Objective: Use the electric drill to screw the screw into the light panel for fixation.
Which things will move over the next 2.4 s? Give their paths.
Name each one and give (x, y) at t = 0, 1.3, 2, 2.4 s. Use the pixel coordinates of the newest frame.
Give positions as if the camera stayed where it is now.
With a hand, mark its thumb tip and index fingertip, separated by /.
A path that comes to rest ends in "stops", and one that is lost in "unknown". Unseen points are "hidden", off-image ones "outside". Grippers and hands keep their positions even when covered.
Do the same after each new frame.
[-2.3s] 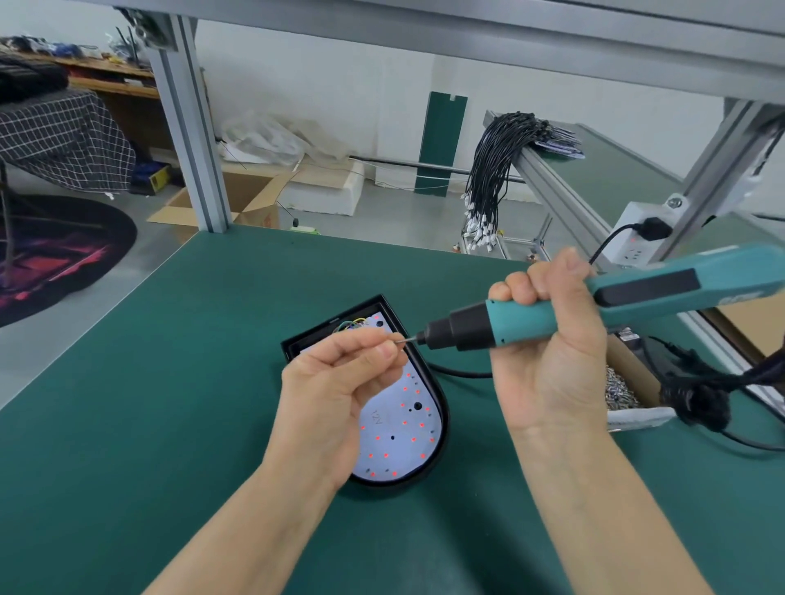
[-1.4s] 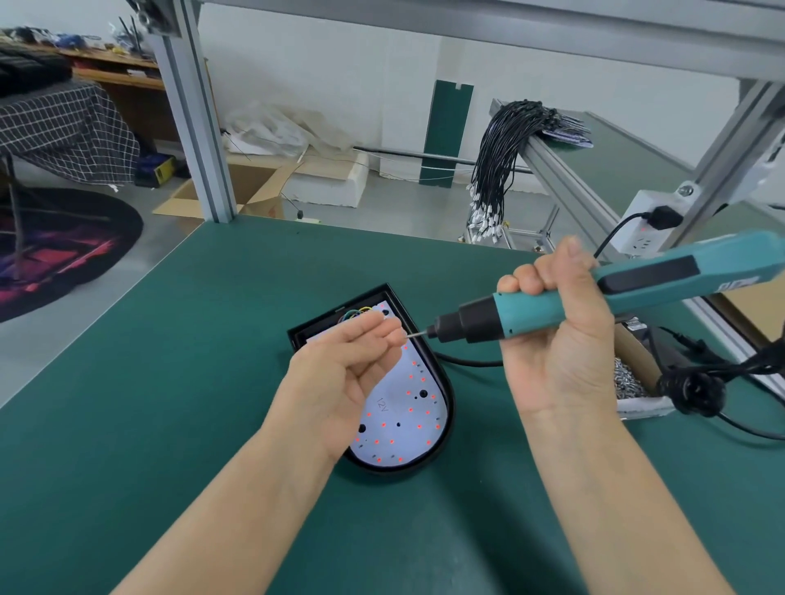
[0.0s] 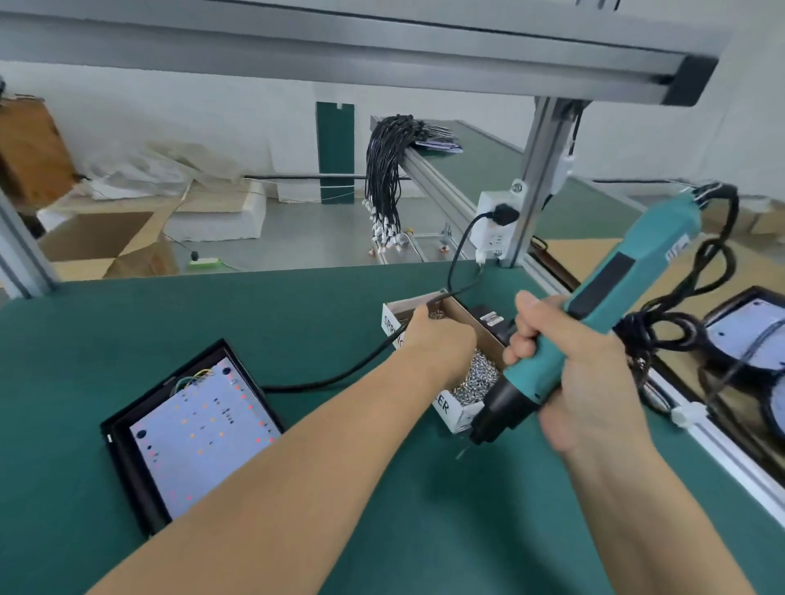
teal electric screwdriver: (589, 313) (406, 294) (392, 293) (404, 313)
small silver screw: hidden (214, 405) (218, 411) (230, 403)
left hand: (450, 353)/(449, 363) (203, 425)/(219, 402) (209, 434)/(224, 411) (229, 409)/(226, 396)
right hand: (515, 297)/(552, 325) (362, 234)/(381, 276) (334, 251)/(359, 293) (341, 271)/(365, 307)

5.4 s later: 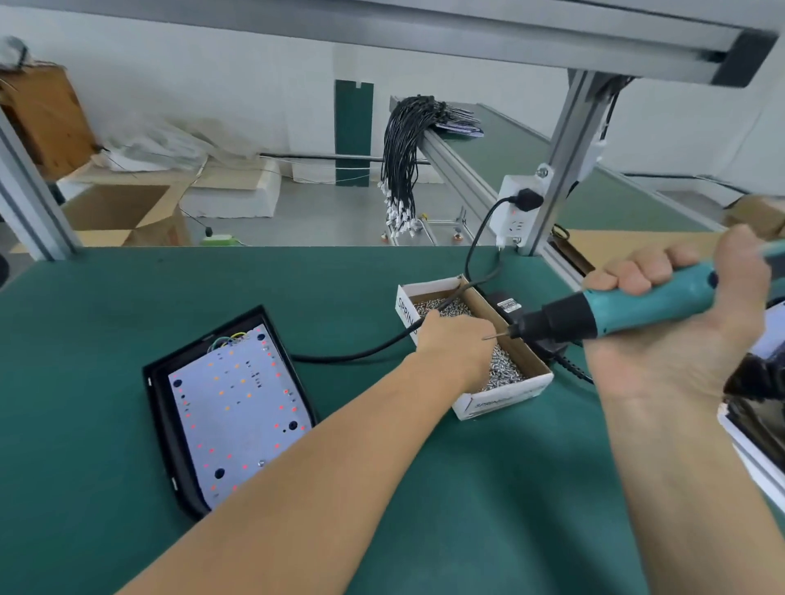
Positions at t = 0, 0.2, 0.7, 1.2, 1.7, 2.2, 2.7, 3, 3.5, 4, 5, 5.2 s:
teal electric screwdriver: hidden hidden hidden (523, 288) (326, 296) (307, 298) (351, 298) (336, 295) (332, 292) (291, 279) (194, 232) (211, 235)
black housing with LED panel: (233, 413) (233, 413) (233, 413) (233, 413) (233, 413) (233, 413) (233, 413) (233, 413) (233, 413) (269, 412) (287, 408) (286, 408)
small silver screw: hidden hidden hidden hidden (216, 376) (214, 375) (212, 373) (201, 371) (191, 371) (177, 379) (156, 377) (165, 376)

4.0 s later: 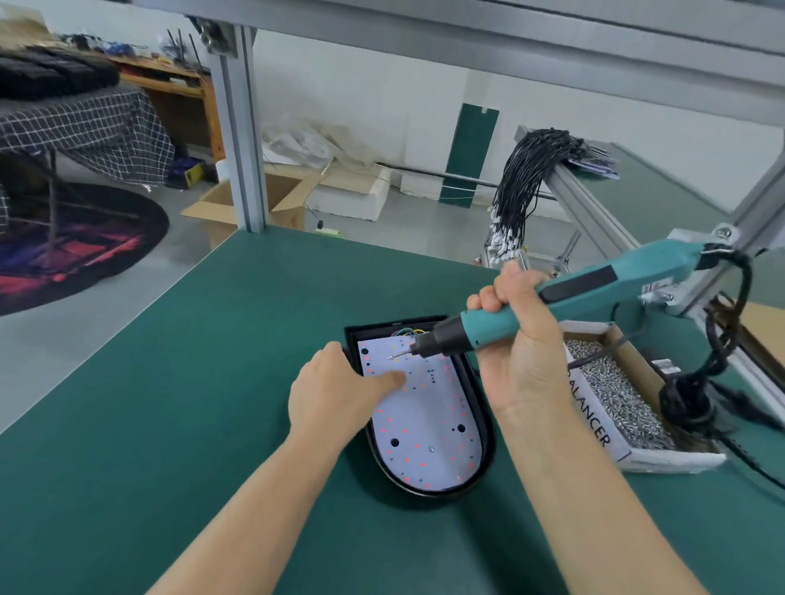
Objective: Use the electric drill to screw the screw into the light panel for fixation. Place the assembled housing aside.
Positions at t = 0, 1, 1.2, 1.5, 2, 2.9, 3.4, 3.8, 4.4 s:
teal electric screwdriver: (562, 301) (493, 245) (494, 249) (453, 220) (708, 283) outside outside stops
black housing with LED panel: (421, 405) (433, 406) (432, 406) (430, 406) (400, 395) (424, 352) (499, 320) (720, 336) outside
left hand: (401, 371)/(359, 374) (406, 371)/(371, 361) (406, 371)/(371, 361) (410, 374)/(378, 362) (380, 367)/(375, 355) (416, 309)/(423, 310) (483, 290)/(491, 298) (690, 287)/(690, 307) outside
right hand: (502, 266)/(527, 292) (438, 241)/(457, 262) (447, 251)/(461, 266) (412, 279)/(402, 263) (724, 233)/(675, 275) (655, 341)/(692, 388) (686, 358)/(671, 320) outside outside

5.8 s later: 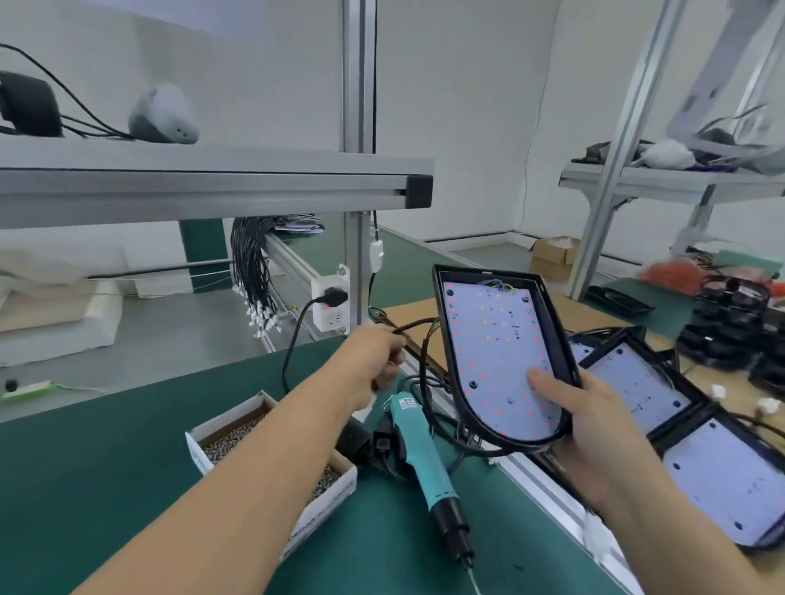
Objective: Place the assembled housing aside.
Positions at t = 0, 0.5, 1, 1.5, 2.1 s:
black housing with LED panel: (503, 358) (551, 351) (625, 389) (655, 393) (671, 419)
left hand: (401, 338)/(405, 342) (510, 369)/(498, 330) (573, 384)/(562, 364) (619, 420)/(612, 360) (605, 449)/(616, 393)
right hand: (526, 371)/(519, 351) (571, 371)/(585, 334) (642, 419)/(692, 367) (672, 433)/(711, 395) (654, 451)/(658, 411)

